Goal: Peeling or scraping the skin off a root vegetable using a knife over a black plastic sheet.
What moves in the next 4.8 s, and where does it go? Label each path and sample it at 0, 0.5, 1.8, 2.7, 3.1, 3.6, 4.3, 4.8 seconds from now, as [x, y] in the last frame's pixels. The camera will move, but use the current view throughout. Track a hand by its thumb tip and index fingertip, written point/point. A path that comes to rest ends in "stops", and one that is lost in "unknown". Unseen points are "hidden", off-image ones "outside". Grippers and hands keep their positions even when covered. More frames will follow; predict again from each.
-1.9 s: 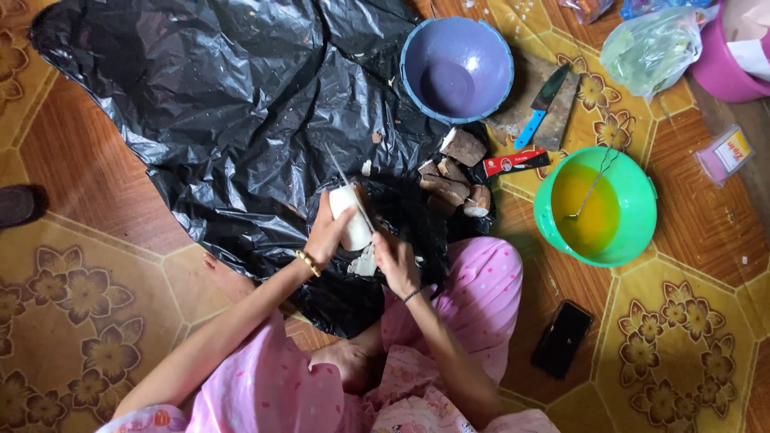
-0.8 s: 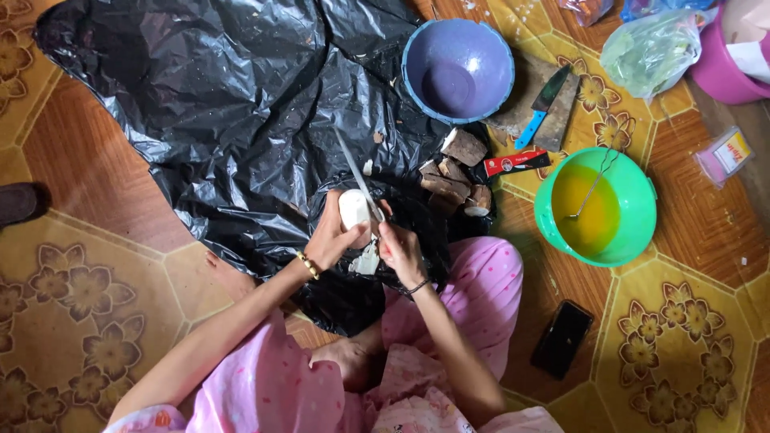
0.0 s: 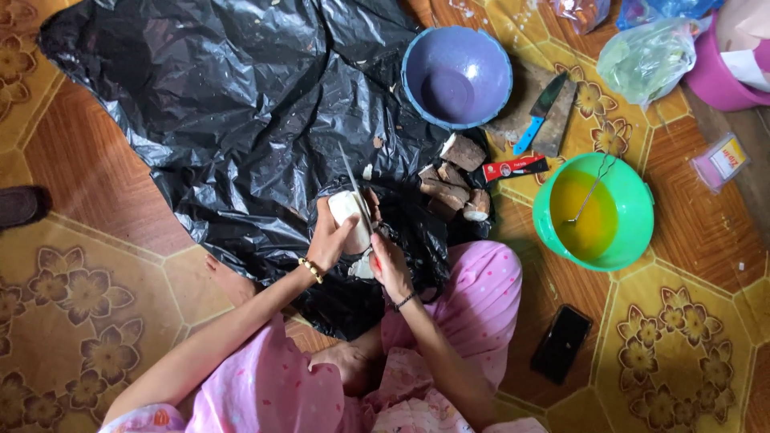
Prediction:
long knife with red and black handle: [365, 215] [374, 216] [364, 210] [367, 249] [359, 252] [361, 239] [359, 250] [371, 255]
left hand: [359, 215]/[340, 201] [349, 214]/[346, 202] [369, 231]/[342, 202] [342, 209]/[349, 206] [339, 207]/[351, 211] [349, 211]/[353, 211] [348, 202]/[358, 219] [345, 205]/[348, 214]
right hand: [380, 235]/[366, 252] [390, 227]/[392, 264] [371, 250]/[370, 244] [375, 273]/[387, 232] [373, 278]/[377, 235] [370, 271]/[369, 251] [376, 278]/[373, 248] [367, 267]/[369, 237]

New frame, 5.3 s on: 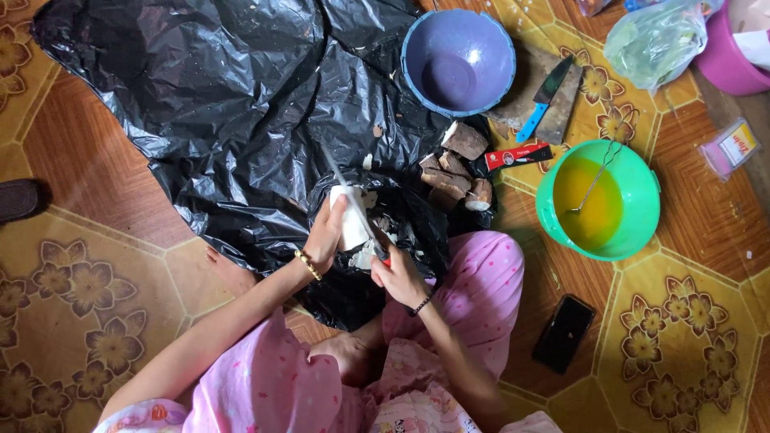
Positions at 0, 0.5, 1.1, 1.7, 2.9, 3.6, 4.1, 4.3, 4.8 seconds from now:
long knife with red and black handle: [365, 224] [360, 239] [369, 221] [376, 221] [371, 222] [370, 219] [376, 223] [381, 225] [377, 246]
left hand: [344, 196]/[351, 199] [354, 197]/[357, 214] [348, 196]/[351, 211] [356, 205]/[350, 205] [358, 208]/[351, 206] [368, 218]/[354, 213] [370, 223]/[350, 206] [363, 212]/[350, 204] [357, 203]/[357, 212]
right hand: [374, 259]/[370, 238] [373, 264]/[371, 246] [363, 254]/[363, 236] [368, 253]/[376, 276] [381, 250]/[372, 239] [380, 239]/[366, 236] [383, 238]/[366, 256] [391, 229]/[384, 272] [384, 261]/[385, 223]

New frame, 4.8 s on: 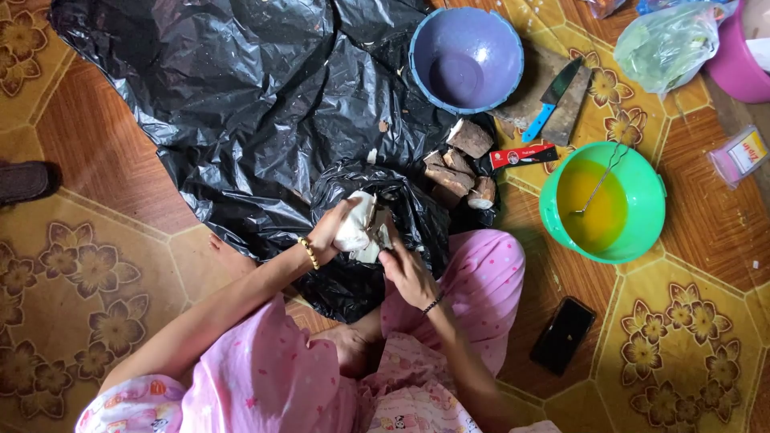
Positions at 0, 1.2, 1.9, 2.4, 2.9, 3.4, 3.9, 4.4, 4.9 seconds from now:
long knife with red and black handle: [378, 239] [381, 212] [368, 241] [356, 246] [357, 246] [371, 240] [358, 244] [390, 212] [377, 212]
left hand: [360, 197]/[360, 207] [353, 196]/[362, 208] [357, 195]/[362, 198] [361, 189]/[367, 198] [362, 202]/[370, 208] [358, 192]/[369, 203] [355, 192]/[359, 196] [352, 187]/[360, 190] [365, 200]/[356, 188]
right hand: [385, 255]/[386, 218] [380, 248]/[377, 246] [382, 262]/[390, 222] [376, 269]/[377, 230] [377, 267]/[378, 230] [383, 257]/[377, 251] [371, 259]/[364, 258] [404, 244]/[394, 215] [386, 237]/[375, 220]

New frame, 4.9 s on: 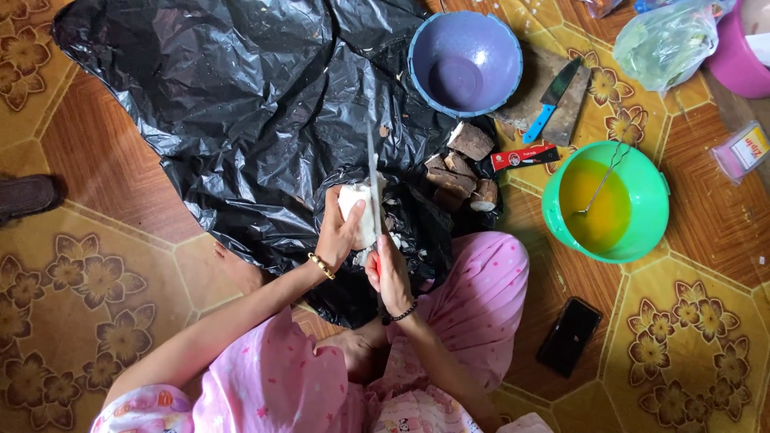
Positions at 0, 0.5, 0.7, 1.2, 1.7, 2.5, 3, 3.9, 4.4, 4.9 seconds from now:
white peeled cassava piece: [357, 214] [356, 213] [357, 211] [359, 216] [362, 229] [363, 214] [365, 220] [362, 230] [363, 221] [368, 220]
long knife with red and black handle: [377, 214] [374, 211] [373, 209] [381, 223] [378, 222] [377, 211] [386, 210] [358, 249] [381, 229] [387, 217]
left hand: [364, 203]/[354, 191] [374, 218]/[349, 192] [373, 219]/[347, 191] [374, 228]/[355, 203] [376, 228]/[356, 205] [379, 218]/[358, 203] [372, 214]/[366, 199] [373, 204]/[376, 211] [371, 205]/[368, 204] [380, 229]/[363, 197]
right hand: [385, 239]/[374, 222] [384, 240]/[370, 232] [381, 238]/[367, 231] [393, 238]/[379, 275] [389, 239]/[382, 267] [387, 234]/[381, 258] [400, 230]/[395, 261] [386, 268]/[382, 244] [395, 248]/[387, 277] [397, 235]/[379, 254]

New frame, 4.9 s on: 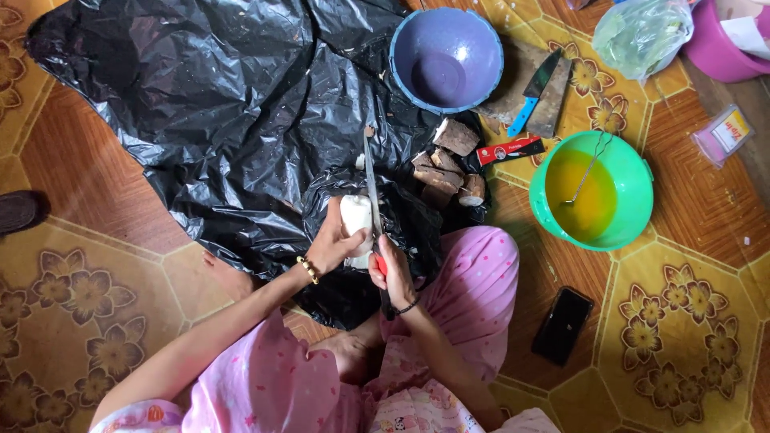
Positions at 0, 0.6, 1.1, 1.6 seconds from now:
left hand: [369, 232]/[351, 201] [359, 230]/[348, 200] [367, 221]/[353, 203] [360, 219]/[347, 196]
right hand: [387, 237]/[371, 258] [386, 230]/[378, 263] [388, 236]/[372, 261] [385, 239]/[383, 276]

